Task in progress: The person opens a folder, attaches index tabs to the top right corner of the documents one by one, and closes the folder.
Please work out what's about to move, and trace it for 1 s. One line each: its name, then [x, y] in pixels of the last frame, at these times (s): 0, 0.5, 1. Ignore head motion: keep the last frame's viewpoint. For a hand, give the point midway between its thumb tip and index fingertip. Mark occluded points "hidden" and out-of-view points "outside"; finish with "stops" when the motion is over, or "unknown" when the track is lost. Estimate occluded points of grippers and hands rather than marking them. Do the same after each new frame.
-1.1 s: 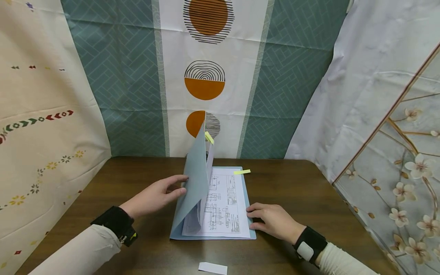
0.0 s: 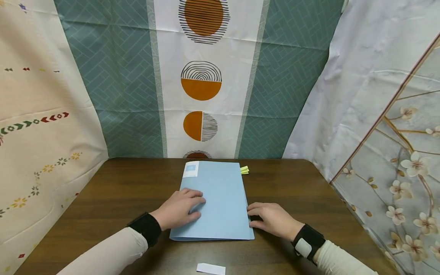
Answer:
right hand: [247, 221] [245, 211] [240, 218]

